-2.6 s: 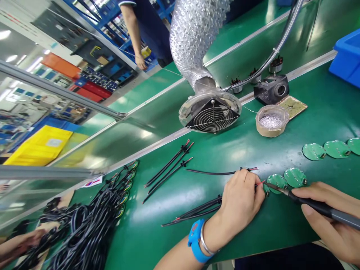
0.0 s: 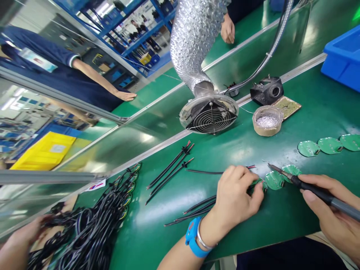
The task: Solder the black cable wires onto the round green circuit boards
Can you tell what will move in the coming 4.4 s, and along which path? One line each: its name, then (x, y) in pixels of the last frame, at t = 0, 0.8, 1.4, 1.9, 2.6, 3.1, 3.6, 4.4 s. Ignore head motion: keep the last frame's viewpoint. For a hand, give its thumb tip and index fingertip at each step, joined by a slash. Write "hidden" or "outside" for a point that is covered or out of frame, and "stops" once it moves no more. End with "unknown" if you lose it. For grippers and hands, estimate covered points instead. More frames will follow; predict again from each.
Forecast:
soldering iron: (318, 193) (319, 193) (334, 192) (334, 189) (339, 191) (338, 160) (346, 181) (343, 192)
short black cable: (217, 173) (224, 188) (225, 179) (228, 170) (229, 172) (228, 172) (228, 173) (229, 178)
left hand: (258, 181)/(257, 176) (279, 180)/(275, 185) (267, 178)/(271, 183) (270, 174)/(271, 180) (270, 175)/(271, 180) (269, 173)/(271, 179) (270, 174)/(273, 177) (273, 176)/(271, 178)
right hand: (306, 191)/(301, 180) (284, 183)/(289, 176) (319, 187)/(310, 179) (322, 182)/(315, 179) (322, 182)/(313, 181) (311, 161)/(308, 146) (327, 178)/(328, 170) (322, 185)/(317, 181)

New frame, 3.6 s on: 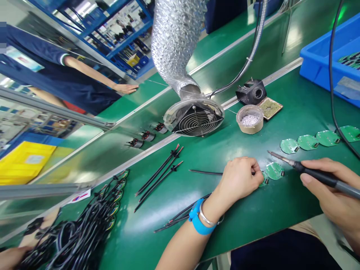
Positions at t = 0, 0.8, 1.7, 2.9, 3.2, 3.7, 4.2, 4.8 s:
soldering iron: (318, 175) (315, 185) (313, 182) (309, 182) (312, 140) (301, 176) (305, 177) (314, 178)
short black cable: (217, 174) (219, 179) (219, 179) (217, 187) (217, 186) (219, 186) (212, 188) (212, 188)
short black cable: (159, 183) (159, 183) (159, 183) (159, 183) (159, 183) (159, 183) (147, 195) (255, 170)
round green circuit board: (264, 178) (264, 178) (264, 178) (264, 178) (265, 179) (269, 176) (259, 185) hidden
round green circuit board: (274, 171) (274, 171) (274, 171) (274, 171) (274, 171) (276, 172) (275, 176) (275, 181)
left hand: (256, 173)/(258, 176) (259, 174)/(257, 177) (258, 175)/(259, 179) (258, 179)/(260, 177) (259, 179)/(259, 177) (266, 183)/(261, 183) (177, 166)/(180, 164) (279, 171)/(272, 173)
right hand: (303, 174)/(304, 166) (298, 181)/(294, 177) (302, 178)/(299, 176) (297, 178)/(293, 175) (282, 143)/(281, 132) (282, 177)/(275, 165) unknown

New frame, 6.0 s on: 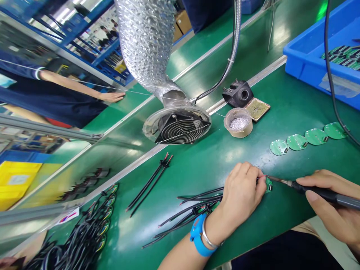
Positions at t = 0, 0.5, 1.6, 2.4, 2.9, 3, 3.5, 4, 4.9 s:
soldering iron: (319, 193) (322, 193) (328, 199) (332, 199) (336, 201) (336, 200) (336, 201) (335, 202) (333, 200)
short black cable: (214, 191) (215, 191) (215, 191) (217, 196) (218, 197) (218, 196) (217, 198) stops
left hand: (261, 177)/(261, 180) (262, 177)/(261, 180) (262, 178)/(261, 181) (265, 187)/(266, 188) (265, 188)/(268, 187) (267, 189)/(268, 190) (265, 185)/(267, 189) stops
right hand: (306, 189)/(299, 184) (307, 187)/(300, 183) (318, 195)/(311, 188) (317, 193)/(312, 187) (317, 194)/(312, 190) (317, 194)/(312, 189) (316, 194)/(309, 190) (317, 194)/(311, 192) (314, 193)/(308, 189)

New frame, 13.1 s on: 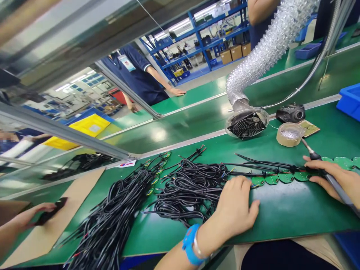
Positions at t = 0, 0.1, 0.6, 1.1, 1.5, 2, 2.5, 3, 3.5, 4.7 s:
soldering iron: (329, 178) (334, 177) (328, 174) (307, 194) (288, 200) (291, 198) (284, 206) (296, 188) (301, 192) (298, 201)
long coiled black cable: hidden hidden hidden (222, 198) (223, 200) (228, 200) (232, 206) (223, 198) (221, 196) (219, 195)
left hand: (251, 203)/(250, 189) (255, 192)/(253, 190) (262, 187)/(258, 171) (253, 190)/(262, 194) (262, 196)/(263, 195) (264, 188)/(259, 191) (260, 187)/(257, 190) (259, 186)/(261, 189) (258, 185)/(261, 188) (259, 183)/(260, 186)
right hand: (311, 174)/(307, 163) (314, 175)/(310, 163) (304, 170)/(307, 156) (283, 183)/(283, 173) (264, 189)/(266, 184) (267, 188)/(271, 182) (265, 196)/(266, 190) (288, 187)/(283, 171) (288, 189)/(282, 184) (284, 192)/(277, 189)

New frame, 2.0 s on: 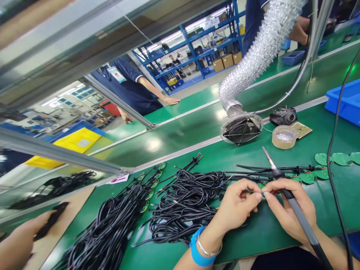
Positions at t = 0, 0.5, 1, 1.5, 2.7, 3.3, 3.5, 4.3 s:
soldering iron: (292, 202) (287, 211) (296, 192) (302, 196) (300, 205) (296, 201) (297, 202) (307, 219)
long coiled black cable: (228, 210) (233, 216) (223, 208) (221, 206) (219, 205) stops
left hand: (265, 194)/(259, 197) (260, 193)/(257, 197) (260, 192)/(262, 194) (258, 191)/(261, 194) (259, 189)/(261, 192) (263, 189)/(261, 192) stops
right hand: (268, 193)/(271, 187) (266, 202)/(266, 196) (288, 191)/(282, 174) (289, 193)/(282, 188) (285, 196)/(278, 194) (285, 192)/(278, 191) (285, 194)/(279, 191) (293, 211)/(286, 206)

